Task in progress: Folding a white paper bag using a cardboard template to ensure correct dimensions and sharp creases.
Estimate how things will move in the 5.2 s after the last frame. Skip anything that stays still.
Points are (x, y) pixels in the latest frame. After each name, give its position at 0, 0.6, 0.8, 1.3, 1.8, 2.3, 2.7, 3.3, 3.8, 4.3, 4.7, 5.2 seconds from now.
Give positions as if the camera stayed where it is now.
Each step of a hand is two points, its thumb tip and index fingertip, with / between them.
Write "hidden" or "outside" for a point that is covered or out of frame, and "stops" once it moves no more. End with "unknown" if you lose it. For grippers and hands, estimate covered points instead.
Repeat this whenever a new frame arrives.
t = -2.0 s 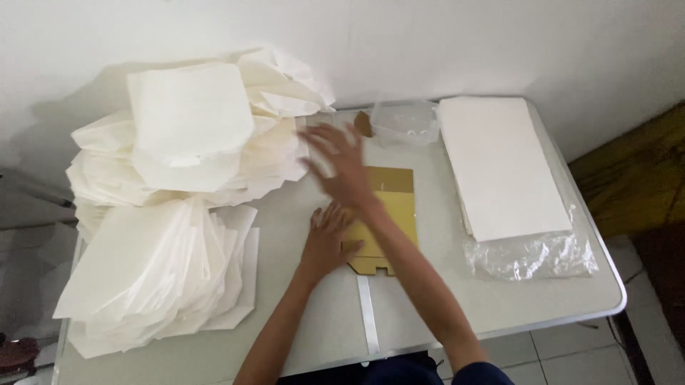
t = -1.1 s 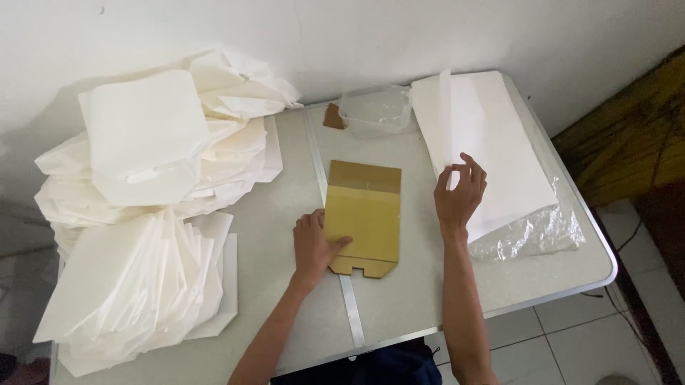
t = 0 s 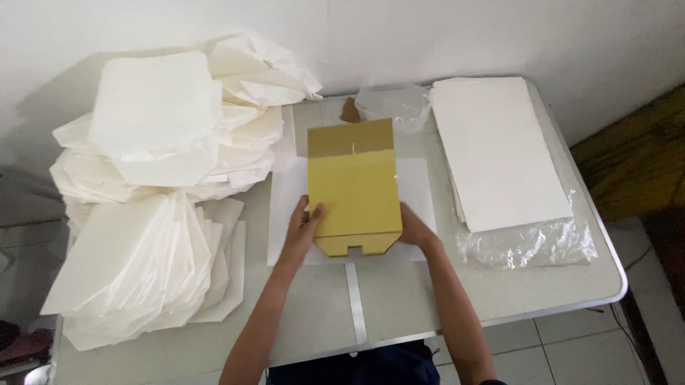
yellow-brown cardboard template: (354, 186) (357, 189) (342, 202) (359, 195) (356, 198) (355, 201) (352, 198) (352, 196) stops
white paper sheet: (351, 211) (364, 201) (353, 223) (360, 223) (358, 220) stops
left hand: (327, 199)/(311, 192) (331, 203)/(320, 195) (316, 207)/(303, 203) (325, 210)/(319, 197) (334, 216)/(319, 198) (338, 221)/(318, 184) (341, 219)/(318, 183) (341, 219)/(317, 185) (341, 218)/(318, 185) (341, 218)/(316, 185) (380, 221)/(369, 185) (375, 214)/(369, 183)
right hand: (371, 238)/(367, 202) (389, 193)/(393, 185) (377, 205)/(379, 200) (395, 189)/(388, 190) (393, 190)/(394, 185) (387, 195)/(392, 182) (384, 192)/(390, 179) (386, 191)/(389, 178) (386, 191)/(389, 177) (386, 192)/(390, 178) (389, 193)/(392, 178) (411, 187)/(420, 188)

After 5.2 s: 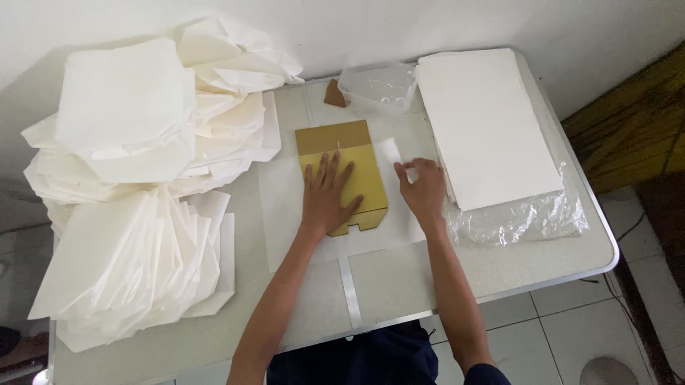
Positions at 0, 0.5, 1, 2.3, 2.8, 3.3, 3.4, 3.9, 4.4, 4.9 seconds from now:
left hand: (361, 196)/(353, 164) (347, 189)/(352, 163) (345, 178)/(344, 154) (362, 165)/(369, 158) (368, 168)/(372, 156) (323, 193)/(313, 174) (326, 195)/(316, 173) (322, 193)/(311, 165) (302, 198)/(305, 166) (305, 204)/(308, 165)
right hand: (396, 166)/(405, 166) (361, 182)/(360, 148) (354, 185)/(345, 174) (360, 195)/(362, 167) (364, 222)/(370, 193) (351, 183)/(356, 169) (345, 188)/(344, 161) (350, 189)/(347, 162) (351, 191)/(349, 164) (342, 206)/(341, 172)

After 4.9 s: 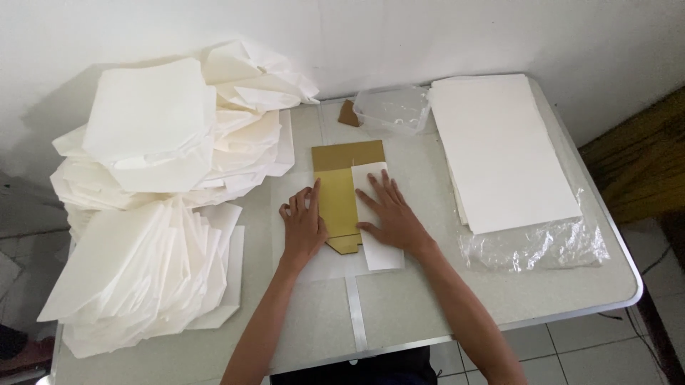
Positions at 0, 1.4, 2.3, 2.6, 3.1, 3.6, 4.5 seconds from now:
left hand: (315, 221)/(320, 182) (334, 204)/(332, 177) (389, 191)/(384, 171) (387, 191)/(384, 172) (389, 201)/(386, 171) (317, 199)/(309, 181) (308, 232)/(287, 200)
right hand: (352, 224)/(353, 191) (356, 227)/(358, 188) (394, 230)/(399, 207) (398, 271)/(380, 261) (385, 234)/(382, 228) (381, 207)/(371, 199) (379, 210)/(370, 202)

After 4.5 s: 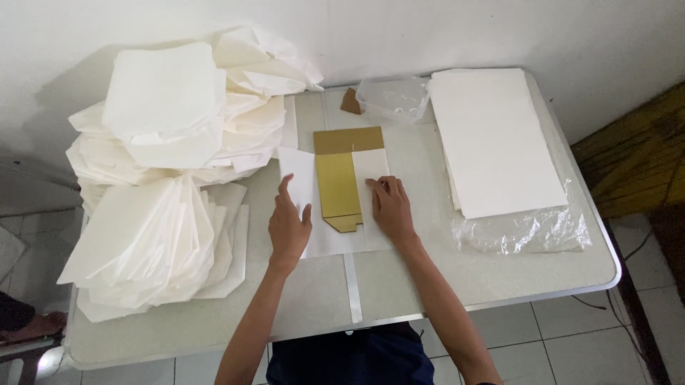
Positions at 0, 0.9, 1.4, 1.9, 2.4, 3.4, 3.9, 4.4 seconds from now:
left hand: (308, 209)/(290, 177) (357, 203)/(353, 174) (362, 205)/(351, 173) (364, 205)/(353, 173) (359, 202)/(353, 174) (361, 205)/(356, 177) stops
right hand: (376, 192)/(368, 184) (377, 191)/(369, 182) (377, 192)/(369, 179) (372, 192)/(368, 176) (363, 191)/(362, 172) (364, 190)/(358, 173) stops

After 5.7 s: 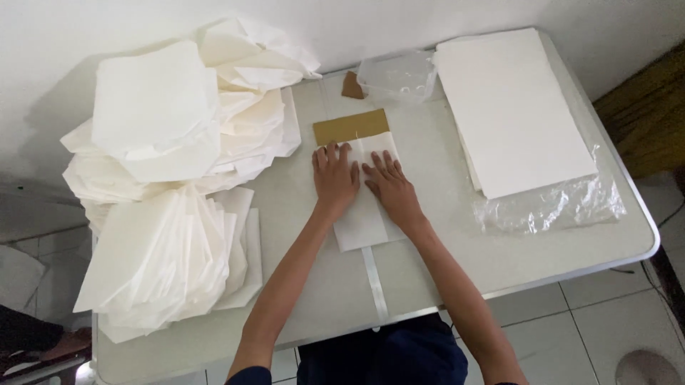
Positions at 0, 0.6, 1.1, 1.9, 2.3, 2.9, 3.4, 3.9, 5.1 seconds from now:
left hand: (356, 165)/(349, 150) (353, 174)/(341, 147) (360, 236)/(359, 207) (360, 206)/(357, 207) (355, 195)/(357, 206) (356, 197)/(360, 207) (357, 198)/(359, 208) (355, 203)/(361, 206) (356, 207)/(362, 203)
right hand: (367, 180)/(362, 165) (369, 181)/(365, 166) (368, 181)/(363, 166) (390, 238)/(374, 208) (398, 238)/(373, 214) (407, 237)/(374, 212) (401, 247)/(371, 208) (406, 239)/(376, 209) (392, 216)/(370, 197)

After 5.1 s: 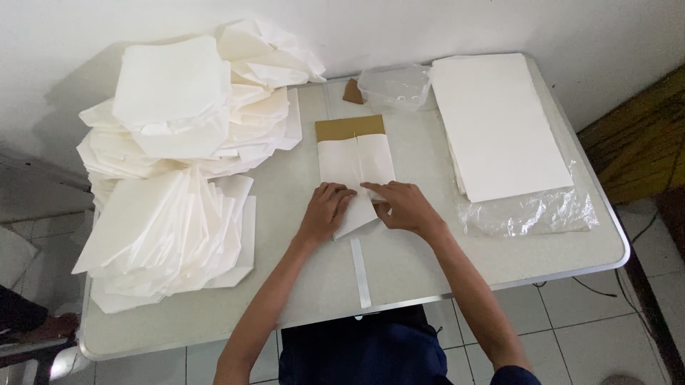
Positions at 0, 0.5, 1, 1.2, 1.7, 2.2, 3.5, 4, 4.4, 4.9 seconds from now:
left hand: (349, 196)/(355, 195) (346, 193)/(353, 194) (346, 195)/(354, 192) (338, 191)/(351, 190) (336, 187)/(351, 188) (337, 188)/(352, 190) (354, 204)/(354, 192) (350, 189)/(348, 191) (351, 186)/(347, 181) (351, 186)/(348, 177)
right hand: (382, 207)/(363, 188) (370, 207)/(371, 173) (379, 214)/(368, 202) (386, 214)/(374, 204) (391, 221)/(376, 202) (383, 222)/(369, 202) (378, 193)/(372, 186) (367, 193)/(367, 162) (378, 186)/(377, 174) (375, 185)/(378, 181)

